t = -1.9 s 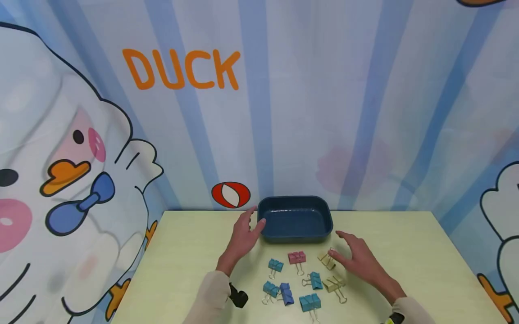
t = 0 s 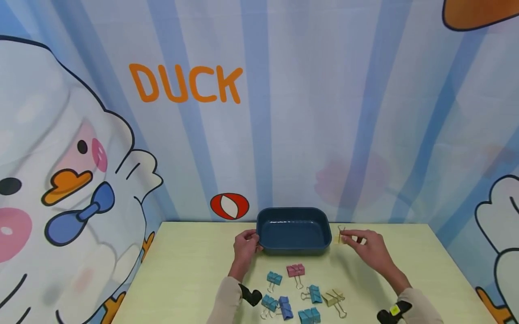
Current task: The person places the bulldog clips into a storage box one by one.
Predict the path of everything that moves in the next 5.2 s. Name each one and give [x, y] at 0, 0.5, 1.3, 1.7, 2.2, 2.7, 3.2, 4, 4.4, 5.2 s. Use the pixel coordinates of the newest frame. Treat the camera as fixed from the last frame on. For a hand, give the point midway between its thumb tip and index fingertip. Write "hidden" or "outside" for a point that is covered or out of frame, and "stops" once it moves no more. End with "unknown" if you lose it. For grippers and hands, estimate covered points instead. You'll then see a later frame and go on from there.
yellow bulldog clip: [340, 238] [309, 214] [296, 216] [299, 230] stops
yellow bulldog clip: [333, 298] [333, 298] [333, 298] [333, 298] [333, 298] [332, 295] [330, 296] [337, 277] [334, 243] [299, 205]
right hand: [334, 230] [307, 207] [292, 201] [301, 209] [314, 268] [320, 289] [321, 290] [329, 267] [326, 240] [293, 204]

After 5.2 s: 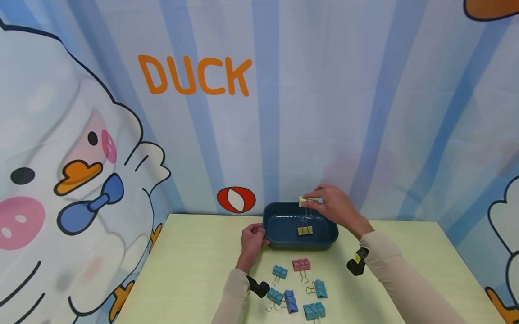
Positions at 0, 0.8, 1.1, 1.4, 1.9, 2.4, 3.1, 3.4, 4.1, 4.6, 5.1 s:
yellow bulldog clip: [306, 201] [297, 235] stops
teal bulldog clip: [320, 289] [320, 289] [320, 289] [320, 289] [320, 289] [322, 290] [325, 290] [329, 278] [328, 222] [324, 188] [322, 191]
right hand: [300, 199] [296, 203] [301, 212] [308, 241] [311, 276] [311, 279] [314, 279] [318, 269] [318, 219] [315, 190] [312, 190]

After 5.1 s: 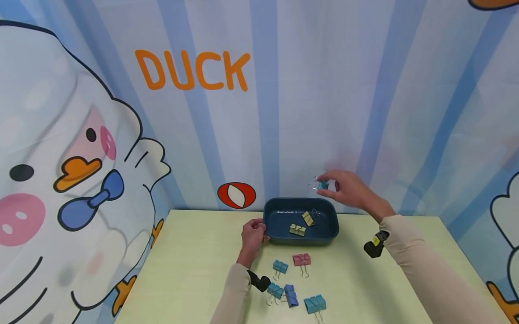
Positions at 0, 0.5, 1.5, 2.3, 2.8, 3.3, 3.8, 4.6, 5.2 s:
teal bulldog clip: [322, 186] [323, 224] stops
large teal bulldog clip: [315, 303] [315, 303] [315, 303] [315, 306] [316, 306] [317, 305] [316, 271] [305, 197] [294, 192]
right hand: [312, 186] [311, 189] [313, 271] [307, 295] [309, 296] [310, 294] [310, 262] [300, 195] [289, 190]

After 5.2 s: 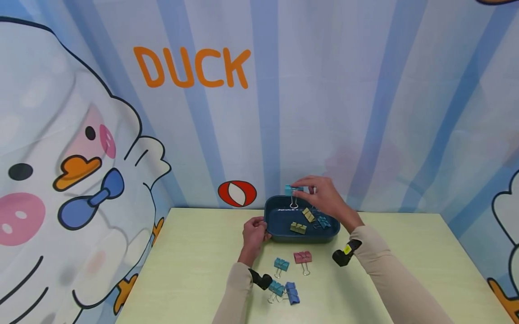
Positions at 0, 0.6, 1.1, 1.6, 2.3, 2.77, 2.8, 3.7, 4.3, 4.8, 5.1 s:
large teal bulldog clip: [295, 190] [285, 218] stops
pink bulldog clip: [302, 257] [302, 257] [302, 257] [303, 257] [302, 256] [302, 258] [302, 258] [304, 261] [301, 224] [311, 192] [313, 193]
right hand: [290, 188] [286, 188] [292, 211] [298, 251] [299, 250] [300, 251] [300, 251] [298, 252] [299, 220] [306, 191] [309, 191]

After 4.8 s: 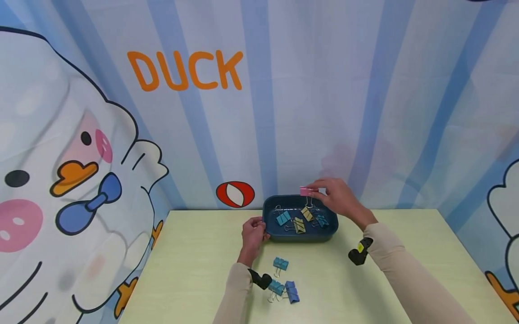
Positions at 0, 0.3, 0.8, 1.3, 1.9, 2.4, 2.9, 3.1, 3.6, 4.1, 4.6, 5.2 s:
pink bulldog clip: [308, 191] [310, 192] [314, 230] stops
small teal bulldog clip: [281, 264] [281, 264] [281, 264] [281, 264] [281, 264] [281, 261] [284, 260] [284, 260] [284, 257] [288, 229] [297, 202] [302, 194]
right hand: [303, 190] [306, 190] [304, 197] [285, 230] [279, 254] [279, 253] [282, 251] [282, 252] [282, 248] [286, 224] [295, 200] [299, 192]

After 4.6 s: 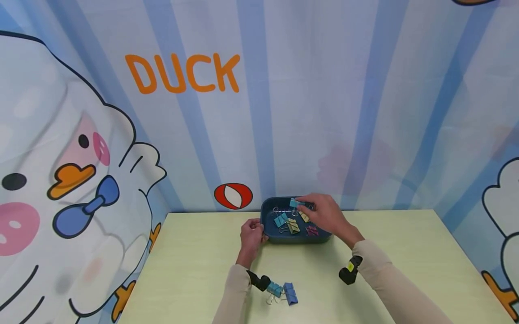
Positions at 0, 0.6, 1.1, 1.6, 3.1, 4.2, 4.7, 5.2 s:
small teal bulldog clip: [295, 203] [299, 195] [307, 221] stops
blue bulldog clip: [290, 293] [290, 293] [290, 293] [290, 293] [293, 286] [291, 234] [298, 195] [301, 191]
right hand: [292, 202] [297, 193] [295, 193] [291, 216] [291, 278] [290, 230] [295, 195] [298, 190]

